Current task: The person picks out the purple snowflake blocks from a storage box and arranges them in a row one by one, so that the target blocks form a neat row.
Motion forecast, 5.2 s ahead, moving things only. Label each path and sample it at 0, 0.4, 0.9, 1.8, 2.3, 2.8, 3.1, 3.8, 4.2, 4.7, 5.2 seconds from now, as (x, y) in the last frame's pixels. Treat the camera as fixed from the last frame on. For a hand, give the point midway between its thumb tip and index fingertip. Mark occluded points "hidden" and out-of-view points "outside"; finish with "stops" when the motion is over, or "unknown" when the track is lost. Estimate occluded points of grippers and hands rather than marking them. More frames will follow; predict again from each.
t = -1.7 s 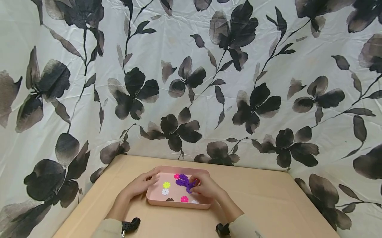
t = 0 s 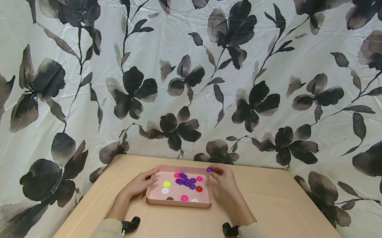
purple snowflake block: (209, 170) (218, 170) (216, 181) (214, 183) stops
purple snowflake block: (189, 183) (189, 183) (189, 183) (189, 183) (189, 183) (189, 183) (189, 183) (189, 183) (190, 183) (191, 177) (206, 168)
right hand: (208, 171) (218, 172) (216, 182) (215, 182) (205, 172) (189, 176) (186, 181) (187, 186) (186, 186) (189, 177) (206, 168)

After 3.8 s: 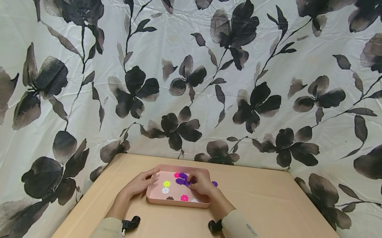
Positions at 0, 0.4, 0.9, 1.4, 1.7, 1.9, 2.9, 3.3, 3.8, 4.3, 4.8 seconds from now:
purple snowflake block: (189, 182) (190, 183) (192, 177) (207, 168) (214, 167) (218, 167) (222, 182) stops
right hand: (187, 186) (186, 186) (190, 177) (206, 169) (214, 168) (219, 168) (222, 184) (221, 185) (222, 186) (221, 178) (209, 174)

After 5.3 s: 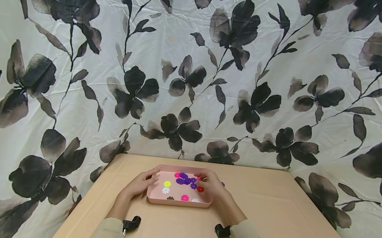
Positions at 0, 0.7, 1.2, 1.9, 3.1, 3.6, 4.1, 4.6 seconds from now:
purple snowflake block: (193, 186) (193, 185) (193, 186) (195, 184) (217, 170) (225, 174) (228, 180) (228, 184)
right hand: (194, 180) (190, 187) (191, 188) (192, 186) (216, 171) (225, 176) (228, 182) (228, 185)

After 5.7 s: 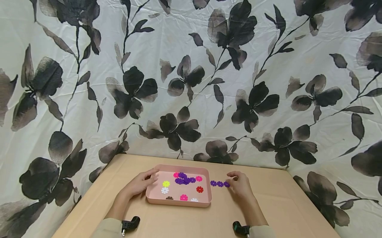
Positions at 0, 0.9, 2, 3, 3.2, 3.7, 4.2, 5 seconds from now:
purple snowflake block: (185, 179) (185, 179) (185, 180) (187, 178) (187, 177) (198, 172) (214, 168) (227, 173)
right hand: (227, 179) (200, 174) (185, 182) (186, 181) (186, 178) (198, 173) (214, 170) (228, 174)

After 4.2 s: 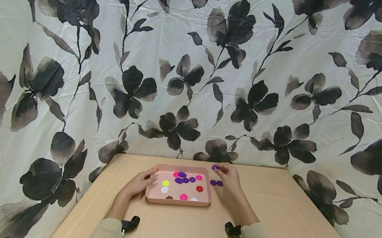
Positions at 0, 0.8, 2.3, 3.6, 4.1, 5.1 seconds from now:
purple snowflake block: (214, 167) (227, 172) (233, 182) hidden (234, 182) (234, 182)
right hand: (214, 169) (228, 173) (234, 185) (209, 172) (193, 172) (189, 182)

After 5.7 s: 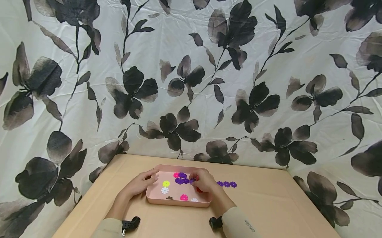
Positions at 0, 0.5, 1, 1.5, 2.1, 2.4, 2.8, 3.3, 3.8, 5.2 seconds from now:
purple snowflake block: (192, 181) (194, 180) (197, 174) (210, 167) (227, 167) (233, 169) (238, 177) (241, 182) stops
right hand: (189, 183) (190, 183) (196, 174) (211, 169) (228, 169) (234, 171) (239, 179) (241, 184) (240, 181) (197, 175)

